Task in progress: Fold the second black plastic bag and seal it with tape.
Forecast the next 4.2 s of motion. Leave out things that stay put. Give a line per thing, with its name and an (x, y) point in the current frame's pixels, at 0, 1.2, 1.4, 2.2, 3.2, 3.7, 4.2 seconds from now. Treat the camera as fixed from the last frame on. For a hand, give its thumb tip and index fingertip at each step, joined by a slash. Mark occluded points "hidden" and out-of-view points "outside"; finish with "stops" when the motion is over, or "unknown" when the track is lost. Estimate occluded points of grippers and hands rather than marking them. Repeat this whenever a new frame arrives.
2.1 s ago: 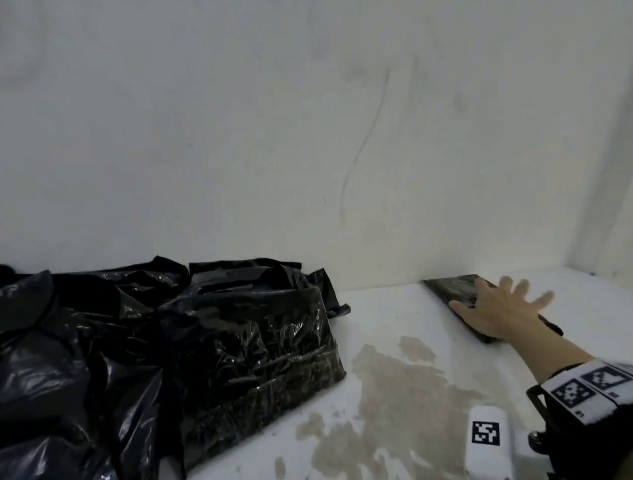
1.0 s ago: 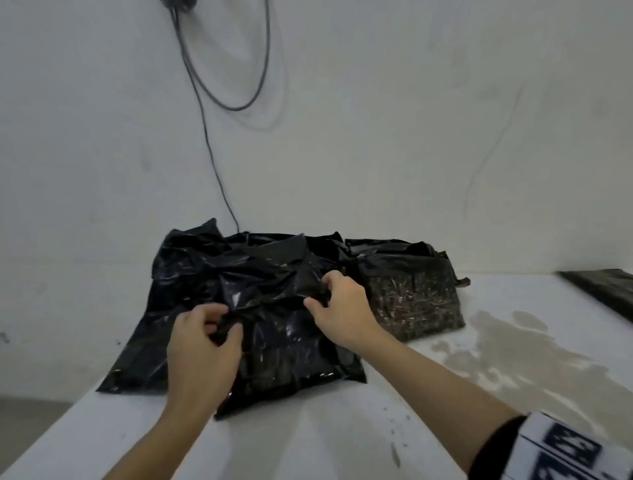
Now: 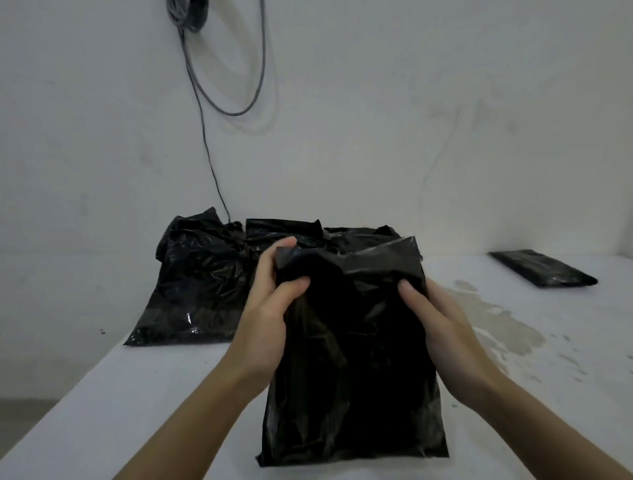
left hand: (309, 277)/(307, 238) (297, 248)/(312, 258) (296, 249)/(309, 260) (294, 249)/(291, 251) (289, 248)/(296, 251) (284, 241)/(289, 245) (285, 258)/(286, 264)
right hand: (399, 286)/(380, 269) (436, 273)/(433, 259) (440, 257)/(429, 258) (432, 265)/(434, 264) (440, 265)/(435, 267) (424, 246)/(426, 257) (407, 263)/(415, 267)

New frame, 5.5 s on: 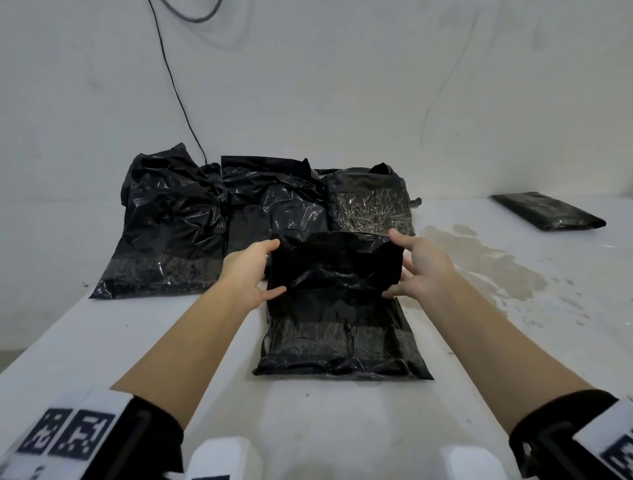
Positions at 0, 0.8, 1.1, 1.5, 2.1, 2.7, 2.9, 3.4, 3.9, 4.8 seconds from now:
black plastic bag: (338, 312) (337, 312) (339, 311) (338, 312) (345, 338) (347, 341) (351, 341) (352, 341) (341, 338) (419, 386)
left hand: (281, 247)/(275, 249) (273, 231)/(271, 239) (276, 229)/(267, 239) (272, 243)/(269, 247) (287, 300)/(287, 310) (305, 335)/(305, 324) (327, 355)/(327, 324) (321, 363)/(326, 331) (317, 316)/(302, 287) (393, 373)/(370, 315)
right hand: (380, 237)/(389, 244) (380, 229)/(396, 246) (380, 230)/(394, 247) (382, 238)/(393, 248) (386, 326)/(411, 319) (390, 351)/(395, 346) (396, 351)/(378, 332) (421, 360)/(401, 352) (379, 321)/(376, 301) (457, 359)/(464, 322)

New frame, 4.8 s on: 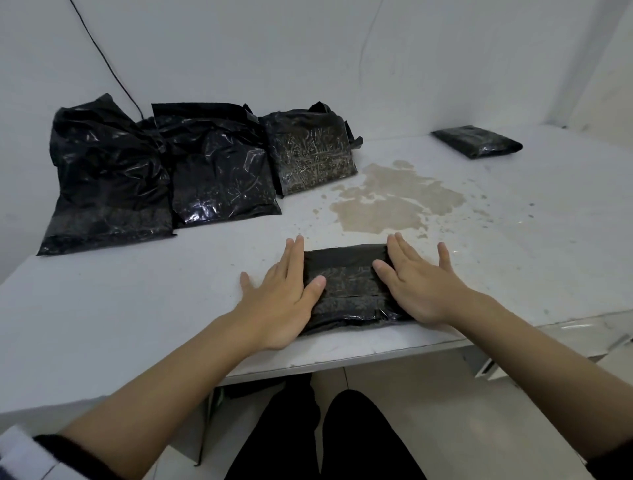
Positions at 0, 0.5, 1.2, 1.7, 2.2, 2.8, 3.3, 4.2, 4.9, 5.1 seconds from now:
black plastic bag: (348, 286) (358, 281) (359, 273) (369, 280) (371, 281) (370, 280) (367, 277) (373, 285) stops
strip of clear tape: hidden hidden hidden hidden (540, 355) (625, 291) (502, 125) (309, 145) (381, 250) (380, 253)
left hand: (322, 275)/(303, 234) (350, 306)/(374, 280) (390, 311)/(374, 303) (405, 309)/(410, 270) (404, 312)/(411, 267) (405, 314)/(411, 267) (395, 311)/(393, 286) (305, 221)/(327, 242) (297, 242)/(307, 255) (297, 241)/(307, 256)
right hand: (377, 261)/(388, 235) (386, 290)/(383, 291) (427, 300)/(399, 257) (469, 360)/(468, 353) (533, 355)/(528, 350) outside (512, 75)/(534, 87) (316, 55)/(334, 64) (457, 236)/(464, 233) (450, 255)/(450, 254)

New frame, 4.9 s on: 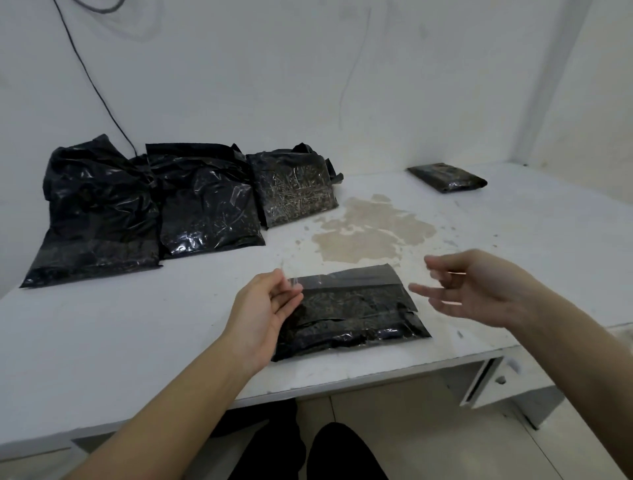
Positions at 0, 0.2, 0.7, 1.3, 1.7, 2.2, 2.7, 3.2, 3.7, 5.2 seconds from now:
black plastic bag: (346, 313) (346, 313) (346, 313) (340, 313) (342, 312) (333, 314) (334, 309) (331, 313) (340, 313) hidden
strip of clear tape: (354, 279) (354, 282) (341, 301) (339, 317) (344, 317) (330, 317) (332, 316) (324, 314) (337, 313) hidden
left hand: (277, 272)/(285, 285) (277, 272)/(285, 286) (271, 295)/(279, 315) (273, 313)/(272, 335) (269, 354)/(278, 317) (314, 291)/(278, 295) (324, 300)/(278, 295) (303, 285)/(275, 289) (310, 287)/(291, 271) unknown
right hand: (422, 266)/(427, 263) (418, 284)/(418, 283) (413, 297)/(420, 299) (399, 301)/(411, 305) (421, 341)/(413, 333) (341, 293)/(372, 315) (346, 311)/(358, 323) (332, 293)/(359, 318) (368, 325)/(369, 314) unknown

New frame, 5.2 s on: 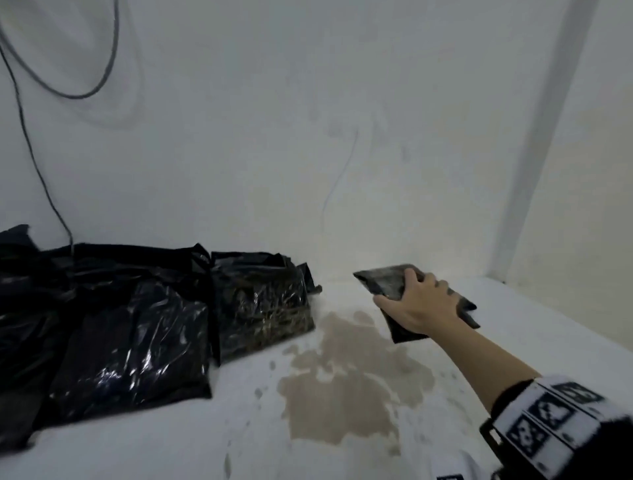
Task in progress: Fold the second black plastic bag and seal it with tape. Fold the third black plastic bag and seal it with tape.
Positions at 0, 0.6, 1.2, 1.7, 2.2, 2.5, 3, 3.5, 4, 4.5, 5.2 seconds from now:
black plastic bag with scuffed front: (262, 310) (262, 310) (262, 310) (267, 353) (278, 442) outside outside outside outside outside outside

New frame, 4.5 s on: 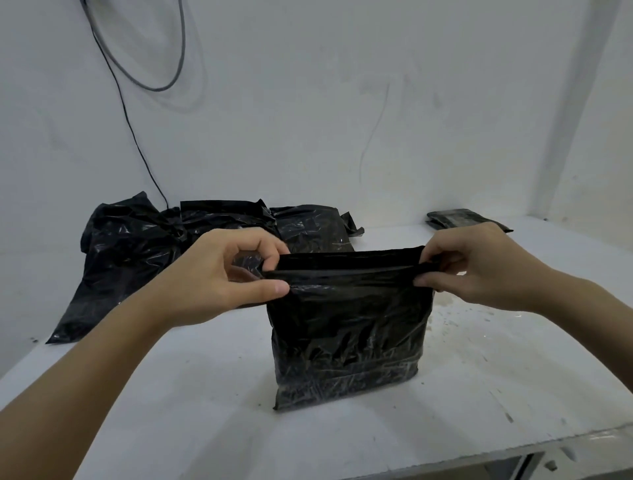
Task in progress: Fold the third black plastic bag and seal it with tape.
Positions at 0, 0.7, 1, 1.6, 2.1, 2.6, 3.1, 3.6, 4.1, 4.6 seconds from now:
black plastic bag with scuffed front: (348, 329) (346, 322) (352, 318) (356, 325) (359, 323) (362, 321) (364, 317) (354, 315) (353, 336) (351, 353)
left hand: (288, 291)/(265, 284) (295, 289)/(277, 267) (284, 269)/(276, 255) (278, 266)/(286, 242) (283, 258)/(296, 238) (292, 240)/(295, 237) (283, 243)/(288, 247) (283, 237)/(290, 248) (289, 261)/(276, 265) (286, 288)/(281, 296)
right hand: (414, 284)/(420, 274) (414, 274)/(427, 276) (424, 257)/(418, 256) (417, 266)/(415, 251) (421, 258)/(422, 255) (420, 254)/(420, 256) (429, 250)/(428, 248) (419, 248)/(425, 247) (401, 267)/(405, 264) (395, 295)/(400, 295)

